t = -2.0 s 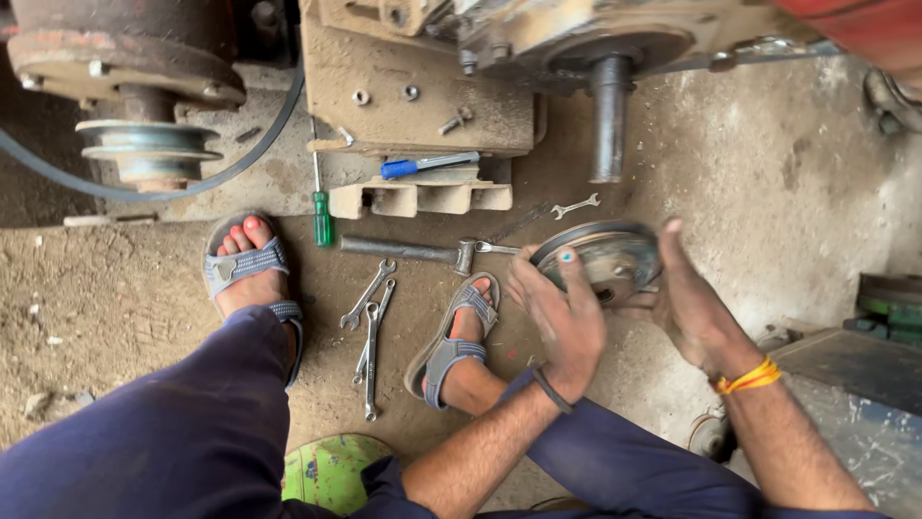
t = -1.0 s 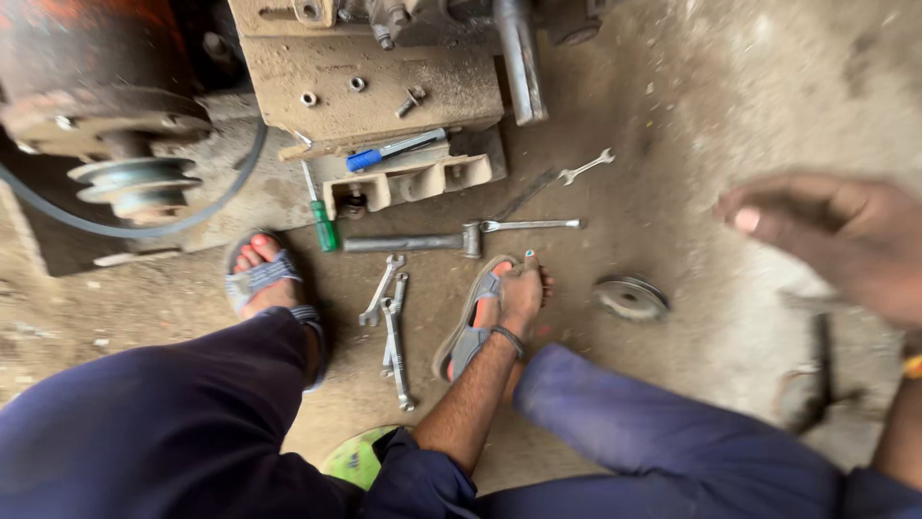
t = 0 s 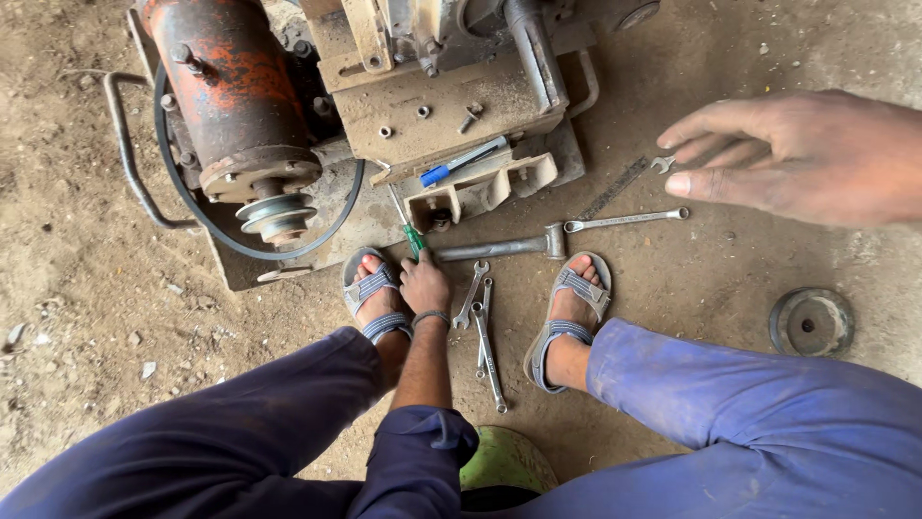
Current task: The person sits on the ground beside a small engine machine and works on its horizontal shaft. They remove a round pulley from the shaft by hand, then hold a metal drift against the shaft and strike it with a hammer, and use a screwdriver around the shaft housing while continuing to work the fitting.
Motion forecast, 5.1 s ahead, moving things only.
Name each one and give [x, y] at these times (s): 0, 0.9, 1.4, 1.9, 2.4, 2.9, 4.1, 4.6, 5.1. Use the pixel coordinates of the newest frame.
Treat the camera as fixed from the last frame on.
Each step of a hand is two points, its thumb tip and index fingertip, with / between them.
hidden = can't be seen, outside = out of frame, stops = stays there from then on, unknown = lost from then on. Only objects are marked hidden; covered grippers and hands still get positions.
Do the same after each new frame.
green-handled screwdriver: [409, 231] [501, 201] [185, 171] [286, 207] [527, 230] [636, 126] [637, 144] [631, 150] [619, 146]
metal hammer: [506, 248] [506, 248] [506, 248] [497, 260] [534, 267] [694, 295] [649, 325] stops
left hand: [433, 257]/[426, 244] [503, 182]/[487, 153] outside [122, 164]/[245, 186] [531, 286]/[565, 228] [672, 173]/[673, 149] [668, 187]/[711, 148] [672, 209]/[688, 159] [666, 211]/[675, 163]
right hand: [673, 190]/[681, 144] [719, 188]/[749, 172] [518, 212]/[507, 233] [501, 228]/[492, 266] [541, 210]/[547, 237] [703, 242]/[694, 241] [626, 285]/[601, 314] [671, 298]/[615, 313] [672, 305]/[610, 312]

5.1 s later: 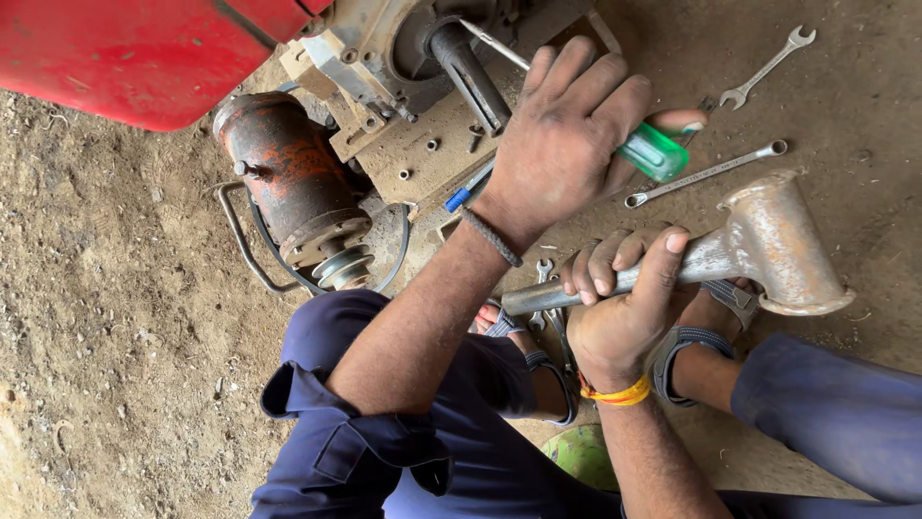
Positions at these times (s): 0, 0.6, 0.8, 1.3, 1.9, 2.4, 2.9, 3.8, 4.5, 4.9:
green-handled screwdriver: [576, 101] [565, 115] [560, 117] [551, 121] [540, 130] [542, 131] [536, 135] [533, 135] [537, 134] [548, 127]
metal hammer: [680, 265] [671, 285] [633, 271] [639, 304] [616, 295] [748, 380] [625, 330] [655, 350] [624, 281] [632, 302]
left hand: [659, 143]/[643, 94] [655, 149]/[618, 131] [647, 135]/[611, 132] [634, 138]/[598, 143] [614, 153]/[594, 144] [604, 161]/[592, 141] [614, 149]/[591, 142] [607, 162]/[583, 149] [620, 159]/[610, 156] [628, 142]/[609, 139]
right hand: [686, 239]/[632, 263] [654, 246]/[623, 279] [589, 236]/[593, 275] [606, 256]/[592, 284] [584, 259]/[578, 293] [698, 299]/[665, 326] [598, 273]/[576, 291] [591, 311]/[581, 302] [577, 265]/[594, 291] [607, 256]/[611, 290]

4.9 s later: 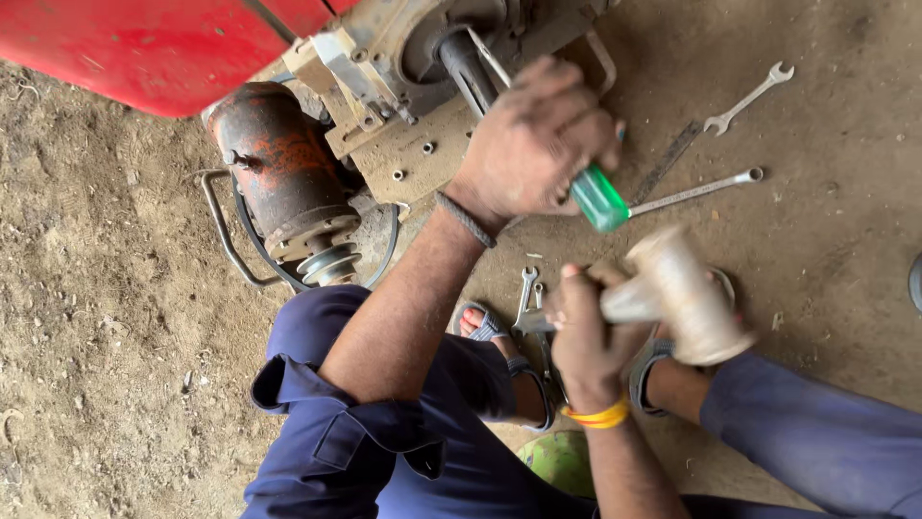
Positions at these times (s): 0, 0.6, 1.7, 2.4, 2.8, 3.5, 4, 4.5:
green-handled screwdriver: [547, 130] [556, 121] [599, 98] outside [627, 52] [563, 275] [540, 202] [515, 162]
metal hammer: [619, 304] [763, 398] [583, 303] [583, 303] [583, 303] [596, 309] [604, 313] [602, 257]
left hand: [624, 149]/[606, 145] [613, 164]/[606, 134] [632, 158]/[632, 111] [688, 66]/outside [685, 94]/[695, 6] [619, 271]/[573, 245] [602, 206]/[558, 179] [558, 142]/[528, 142]
right hand: [599, 257]/[601, 291] [703, 333]/[687, 326] [787, 124]/[728, 70] outside outside/[728, 27] [632, 234]/[636, 239] [615, 244]/[619, 253] [584, 218]/[589, 219]

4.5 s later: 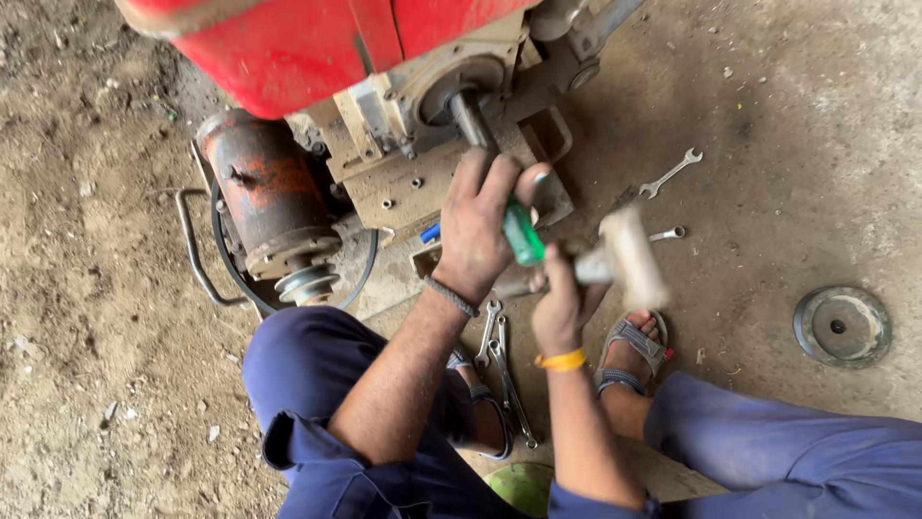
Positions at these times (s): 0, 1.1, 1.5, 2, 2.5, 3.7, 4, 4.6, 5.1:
green-handled screwdriver: [504, 195] [503, 188] [502, 189] [507, 187] [511, 185] [507, 186] [507, 186] [503, 187] [380, 176]
metal hammer: [576, 271] [533, 344] [536, 338] [527, 327] [570, 352] [615, 385] [580, 335] [604, 362] [644, 331]
left hand: [540, 181]/[516, 179] [551, 193]/[518, 189] [550, 195]/[514, 194] [559, 192]/[521, 191] [558, 180]/[524, 177] [551, 173]/[517, 180] [553, 173]/[519, 180] [546, 171]/[515, 181] [426, 107]/[440, 140]
right hand: [553, 249]/[557, 251] [509, 320]/[518, 340] [513, 311]/[520, 332] [523, 303]/[518, 323] [544, 318]/[537, 337] [574, 335]/[565, 323] [549, 312]/[556, 326] [575, 313]/[573, 342] [614, 292]/[614, 332]

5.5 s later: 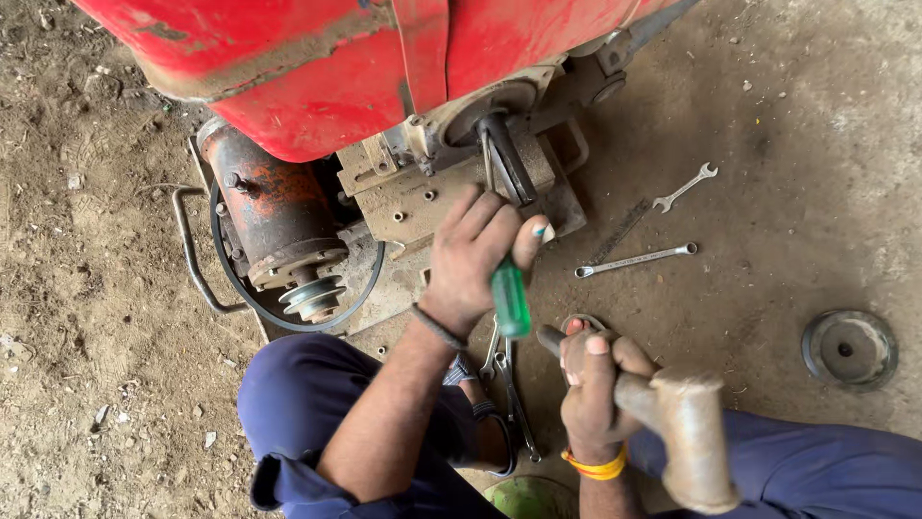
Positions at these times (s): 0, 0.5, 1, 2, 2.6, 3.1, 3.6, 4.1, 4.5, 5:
green-handled screwdriver: [500, 242] [517, 231] [519, 223] [525, 218] [531, 219] [541, 222] [536, 188] [448, 236] [496, 242] [513, 254]
metal hammer: [631, 392] [567, 393] [566, 371] [566, 328] [548, 317] stops
left hand: [536, 219]/[513, 229] [554, 212]/[532, 221] [555, 201]/[531, 218] [563, 197]/[539, 217] [583, 195]/[561, 202] [587, 223]/[582, 195] [597, 179]/[581, 140] [480, 230]/[465, 225] [524, 234]/[509, 237] [528, 240]/[522, 250]
right hand: [594, 343]/[592, 378] [521, 354]/[532, 356] [540, 341]/[552, 343] [554, 293]/[564, 300] [596, 324]/[546, 288] [594, 264]/[547, 295] [579, 169]/[523, 182] [393, 226]/[386, 232] [550, 260]/[523, 245] [553, 267]/[614, 257]

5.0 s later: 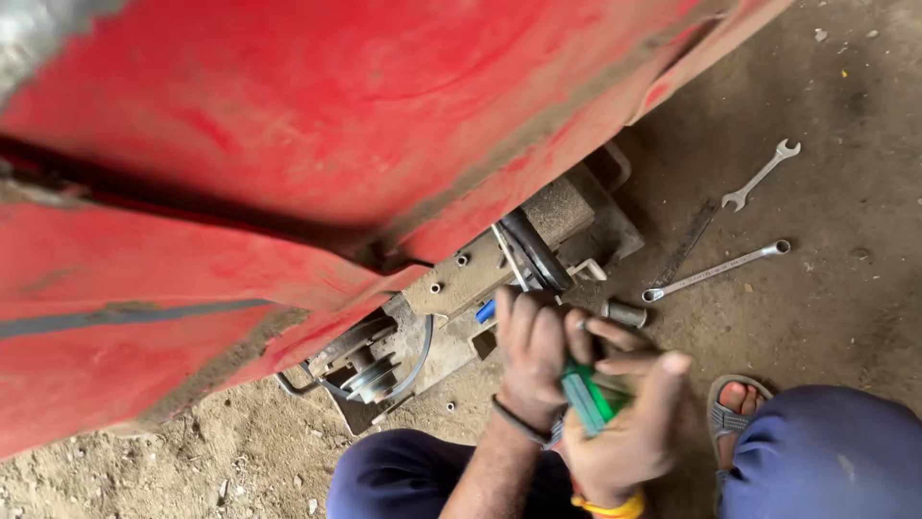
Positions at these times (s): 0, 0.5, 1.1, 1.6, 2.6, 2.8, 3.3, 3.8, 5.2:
green-handled screwdriver: [555, 339] [501, 363] [556, 339] [554, 302] [561, 337] [540, 321] [509, 337] [501, 339] [546, 297]
left hand: [572, 309]/[567, 320] [533, 386]/[525, 381] [596, 318]/[568, 305] [526, 289]/[490, 252] [544, 335]/[588, 340] [529, 318]/[575, 331] [482, 322]/[508, 332] [485, 327]/[493, 337] [517, 245]/[533, 262]
right hand: [602, 359]/[674, 352] [576, 423]/[494, 426] [687, 430]/[577, 384] [611, 299]/[593, 270] [717, 321]/[620, 325] [652, 300]/[585, 320] [584, 338]/[511, 327] [573, 340]/[498, 348] [555, 335]/[548, 301]

